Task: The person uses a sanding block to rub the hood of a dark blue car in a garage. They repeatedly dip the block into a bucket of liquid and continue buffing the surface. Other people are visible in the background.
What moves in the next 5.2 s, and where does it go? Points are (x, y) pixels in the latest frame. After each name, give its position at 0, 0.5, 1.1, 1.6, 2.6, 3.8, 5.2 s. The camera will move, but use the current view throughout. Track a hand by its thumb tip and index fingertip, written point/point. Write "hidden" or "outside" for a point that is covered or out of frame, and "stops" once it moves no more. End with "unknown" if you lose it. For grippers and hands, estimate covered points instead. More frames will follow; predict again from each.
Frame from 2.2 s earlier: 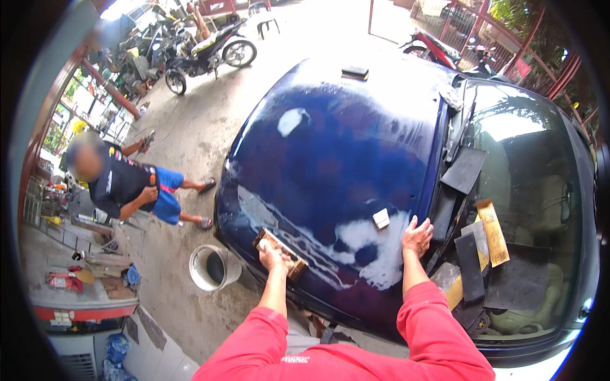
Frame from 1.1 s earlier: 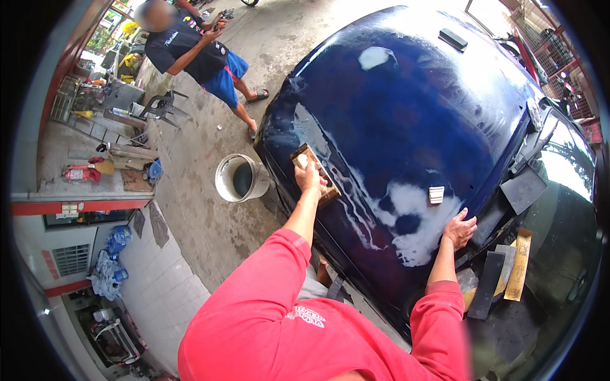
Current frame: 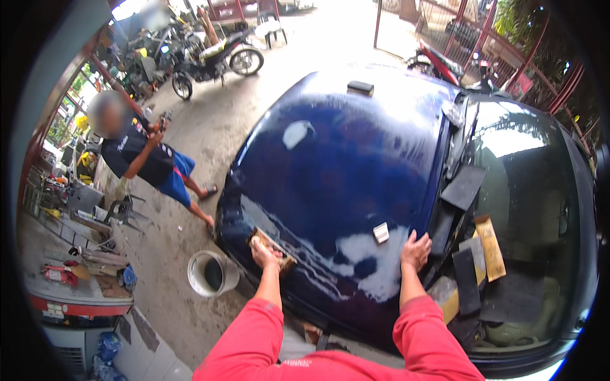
wooden sanding block with handle: (272, 251) (273, 250) (281, 262) (274, 249) (286, 269) (283, 267) (284, 249)
left hand: (254, 238)/(263, 240) (255, 238)/(267, 240) (264, 247)/(273, 252) (260, 243)/(271, 246) (262, 248)/(272, 250) (264, 250)/(274, 252) (266, 233)/(276, 237)

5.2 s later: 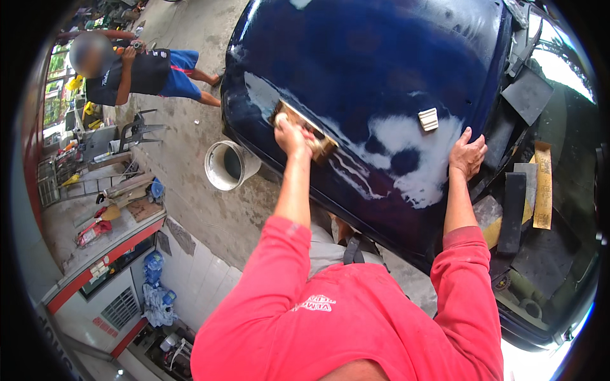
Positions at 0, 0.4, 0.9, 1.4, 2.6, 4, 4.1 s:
wooden sanding block with handle: (303, 130) (300, 131) (289, 116) (283, 99) (310, 141) (286, 152) (281, 143)
left hand: (279, 113)/(292, 116) (276, 113)/(288, 116) (271, 105)/(284, 111) (258, 86)/(269, 91) (286, 122)/(292, 123) (264, 133)/(272, 136) (263, 132)/(271, 134)

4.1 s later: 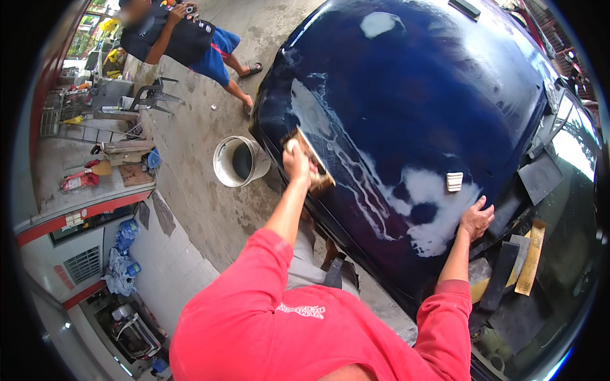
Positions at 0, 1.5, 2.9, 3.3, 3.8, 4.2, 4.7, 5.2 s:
wooden sanding block with handle: (309, 160) (286, 108) (286, 108) (286, 108) (306, 141) (337, 190) (344, 201) (363, 215)
left hand: (294, 144)/(300, 149) (258, 109)/(270, 113) (287, 135)/(297, 119) (280, 115)/(292, 97) (299, 150)/(304, 138) (335, 204)/(342, 189) (342, 212)/(350, 200) (357, 231)/(360, 214)
right hand: (484, 198)/(493, 207) (343, 144)/(362, 122) (337, 166)/(358, 145) (374, 189)/(404, 199) (392, 258)/(415, 277) (424, 280)/(434, 293) (429, 281)/(426, 284) (429, 281)/(427, 284)

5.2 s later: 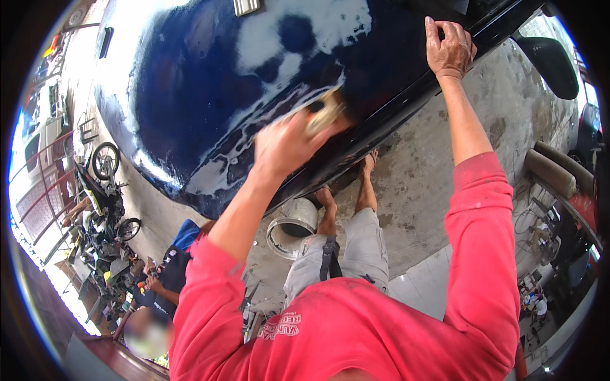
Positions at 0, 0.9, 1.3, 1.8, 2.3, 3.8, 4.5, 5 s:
wooden sanding block with handle: (307, 124) (312, 114) (300, 139) (290, 136) (314, 107) (371, 50) (299, 146) (282, 150)
left hand: (330, 132)/(307, 127) (335, 123)/(317, 112) (323, 142)/(305, 128) (311, 143)/(291, 137) (341, 115)/(316, 111) (391, 58)/(360, 56) (316, 147)/(299, 124) (304, 152)/(284, 138)

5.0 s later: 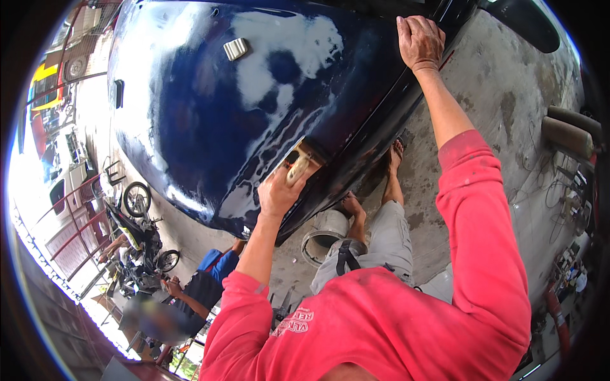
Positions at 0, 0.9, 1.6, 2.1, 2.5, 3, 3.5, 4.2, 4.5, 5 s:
wooden sanding block with handle: (294, 168) (274, 185) (324, 104) (331, 93) (331, 92) (337, 85) (331, 71) (264, 231) (261, 251) (278, 249)
left hand: (313, 166)/(294, 157) (296, 179)/(281, 171) (351, 104)/(330, 109) (359, 96)/(336, 97) (353, 96)/(331, 96) (355, 91)/(330, 95) (338, 59)/(315, 67) (252, 233)/(257, 233) (252, 253)/(259, 255) (271, 251)/(279, 255)
right hand: (398, 19)/(404, 20) (404, 17)/(410, 19) (406, 18)/(412, 20) (400, 20)/(405, 24) (399, 21)/(405, 23) (397, 20)/(401, 24) (395, 23)/(400, 26) (250, 198)/(241, 166) (291, 172)/(291, 138) (273, 170)/(277, 137)

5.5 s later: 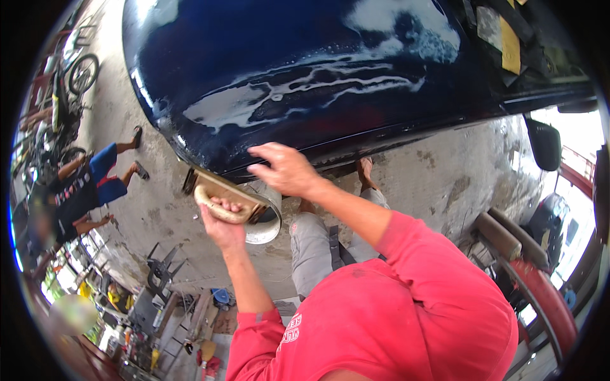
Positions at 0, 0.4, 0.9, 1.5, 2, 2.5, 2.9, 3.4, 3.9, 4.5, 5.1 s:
wooden sanding block with handle: (226, 195) (293, 158) (299, 137) (323, 98) (377, 78) (316, 103) (403, 99) (370, 108) (296, 106) (267, 113) (324, 110)
left hand: (197, 206)/(216, 200) (244, 170)/(284, 166) (261, 151)/(288, 142) (259, 178)/(270, 178) (279, 206)/(282, 208) (252, 187)/(269, 189) (251, 110)/(215, 115) (259, 117)/(224, 117) (237, 138)/(218, 146) stops
right hand: (252, 170)/(253, 150) (320, 166)/(304, 142) (327, 148)/(314, 119) (344, 107)/(336, 94) (367, 82)/(382, 60) (327, 116)/(324, 93) (403, 120)/(412, 103) (366, 122)/(378, 106) (294, 123)/(302, 101) (261, 127)/(277, 108) (311, 126)/(316, 106)

